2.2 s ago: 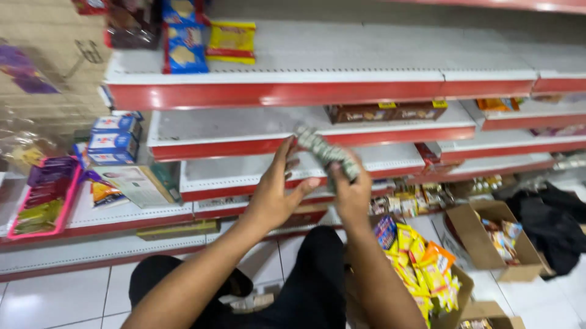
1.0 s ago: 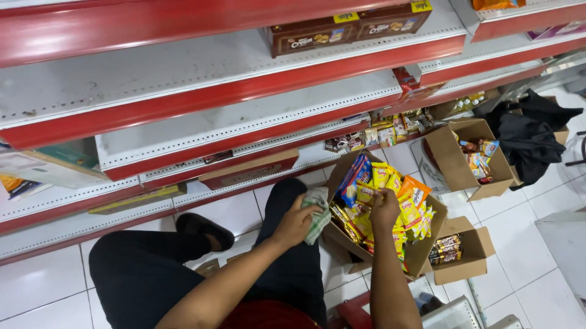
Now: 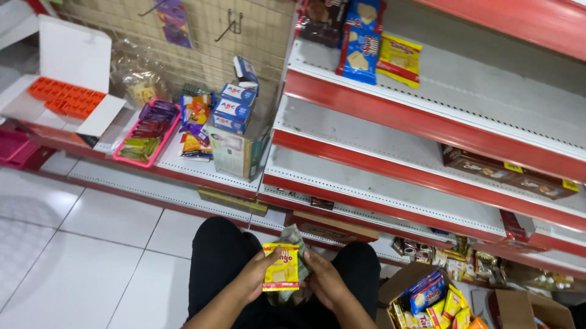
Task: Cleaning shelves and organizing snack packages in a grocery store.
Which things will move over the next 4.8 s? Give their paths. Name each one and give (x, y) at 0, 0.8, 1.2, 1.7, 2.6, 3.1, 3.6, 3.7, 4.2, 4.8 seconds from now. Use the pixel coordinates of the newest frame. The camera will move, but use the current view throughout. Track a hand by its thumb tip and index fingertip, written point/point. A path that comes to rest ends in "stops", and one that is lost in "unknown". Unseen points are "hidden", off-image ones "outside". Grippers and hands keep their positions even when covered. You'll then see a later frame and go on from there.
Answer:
green checked cloth: (295, 245) (334, 235) (320, 272) (325, 233) (443, 226) (461, 59) (464, 46) (461, 47) (455, 50) (440, 53)
yellow Tango wafer packet: (280, 267) (313, 257) (317, 247) (321, 260) (458, 173) (440, 84) (426, 16) (424, 14) (418, 16) (425, 6)
left hand: (279, 248)/(289, 250) (296, 229)/(322, 239) (304, 229)/(325, 240) (318, 230)/(334, 233) (400, 170)/(400, 135) (428, 118)/(415, 48) (429, 119)/(415, 51) (430, 118)/(416, 51) (430, 114)/(418, 53) (432, 108)/(420, 49)
right hand: (309, 252)/(296, 252) (347, 253)/(343, 230) (346, 279)/(332, 264) (332, 262)/(333, 236) (476, 219)/(460, 182) (504, 25)/(498, 17) outside outside (453, 17)/outside (446, 32)/(443, 10)

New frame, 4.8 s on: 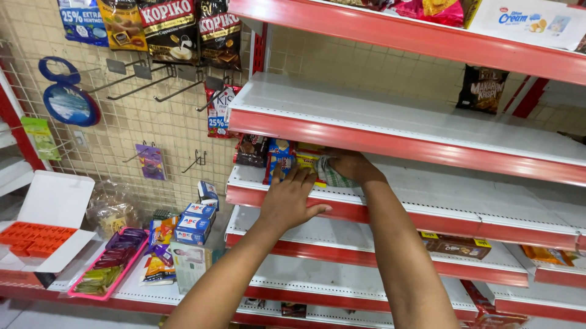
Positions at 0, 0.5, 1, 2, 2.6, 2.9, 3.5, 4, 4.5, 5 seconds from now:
green checked cloth: (333, 172) (379, 182) (378, 186) (377, 186) (385, 185) (381, 244) outside outside outside outside
left hand: (330, 208)/(311, 172) (312, 162)/(308, 142) (325, 168)/(313, 143) (319, 164)/(312, 146) (328, 221)/(328, 205) (331, 228)/(331, 210) outside outside outside outside
right hand: (331, 159)/(326, 148) (386, 172)/(391, 175) (388, 175)/(392, 177) (389, 175)/(392, 179) (403, 171)/(404, 172) (405, 226)/(399, 229) outside outside outside outside

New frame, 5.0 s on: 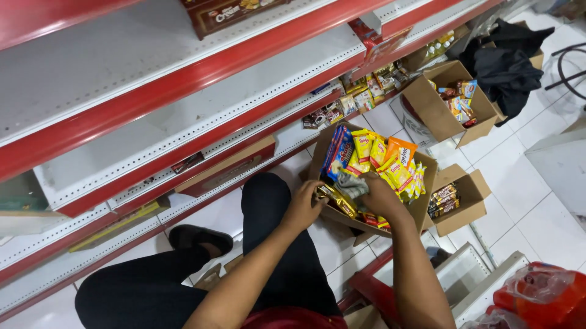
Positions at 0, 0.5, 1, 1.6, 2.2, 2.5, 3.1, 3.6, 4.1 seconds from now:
green checked cloth: (351, 186) (272, 259) (204, 258) (258, 232) (196, 253) (222, 273) (233, 253) (233, 192) (172, 224)
yellow Tango wafer packet: hidden (247, 278) (214, 274) (197, 254) (198, 246) (199, 241) (203, 224) (168, 219) (143, 186)
left hand: (327, 200)/(323, 187) (244, 262)/(265, 240) (187, 256)/(216, 237) (178, 238)/(199, 236) (195, 247)/(216, 232) (183, 247)/(200, 232) (182, 260)/(186, 229) (165, 235)/(149, 213) (147, 203)/(131, 175)
right hand: (363, 197)/(360, 178) (272, 268)/(259, 256) (222, 259)/(202, 237) (264, 231)/(259, 220) (216, 263)/(183, 247) (243, 276)/(216, 270) (244, 254)/(217, 234) (236, 187)/(243, 163) (167, 191)/(160, 161)

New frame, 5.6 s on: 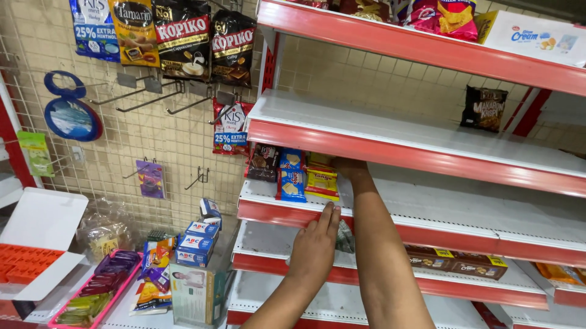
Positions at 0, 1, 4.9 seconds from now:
green checked cloth: (342, 237) (338, 234) outside
left hand: (323, 240)/(333, 208) (321, 236)/(329, 203) outside

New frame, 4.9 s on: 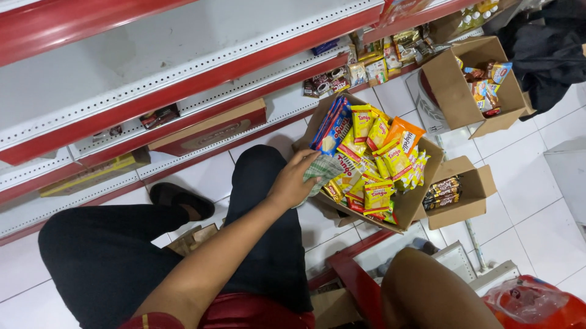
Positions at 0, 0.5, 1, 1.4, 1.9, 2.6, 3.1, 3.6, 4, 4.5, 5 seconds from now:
green checked cloth: (322, 171) (335, 176) (359, 207) (360, 208) (334, 187) (141, 265) (199, 215) (158, 257) (206, 233) (210, 216) (134, 200)
yellow Tango wafer packet: hidden hidden (356, 154) (358, 160) (304, 187) (165, 276) (147, 237) (162, 227) (160, 227) (162, 226) outside
left hand: (320, 180)/(320, 153) (338, 176)/(331, 152) (348, 152)/(338, 145) (352, 156)/(350, 150) (294, 198)/(295, 187) (118, 244)/(171, 226) (128, 225)/(162, 218) (138, 224)/(176, 217) (148, 224)/(152, 213) (144, 207)/(171, 192) (8, 191)/outside

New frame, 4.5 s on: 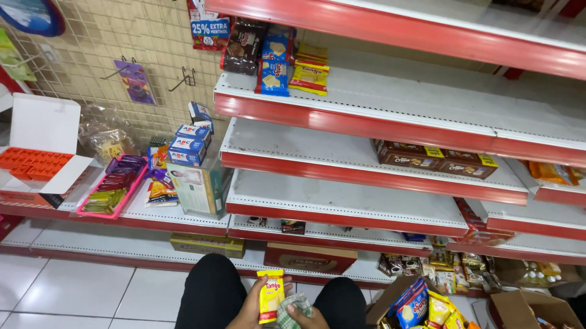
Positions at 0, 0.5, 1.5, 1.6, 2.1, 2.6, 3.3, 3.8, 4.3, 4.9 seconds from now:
green checked cloth: (295, 312) (339, 244) (368, 105) (371, 106) (372, 111) (384, 108) (395, 240) (379, 299) (394, 318) (384, 310)
yellow Tango wafer packet: (270, 295) (323, 206) (318, 87) (317, 87) (313, 86) (312, 98) (312, 98) hidden hidden hidden
left hand: (266, 275)/(283, 275) (307, 215)/(296, 191) (314, 110)/(317, 89) (311, 109)/(314, 90) (307, 109)/(310, 92) (365, 128)/(367, 104) (370, 161)/(375, 157) (378, 241)/(371, 229) (385, 318)/(391, 310) (379, 314)/(382, 307)
right hand: (289, 304)/(285, 302) (334, 230)/(337, 218) (367, 84)/(370, 80) (372, 84)/(372, 81) (373, 90)/(371, 89) (391, 88)/(389, 86) (405, 226)/(403, 220) (401, 294)/(392, 285) outside outside

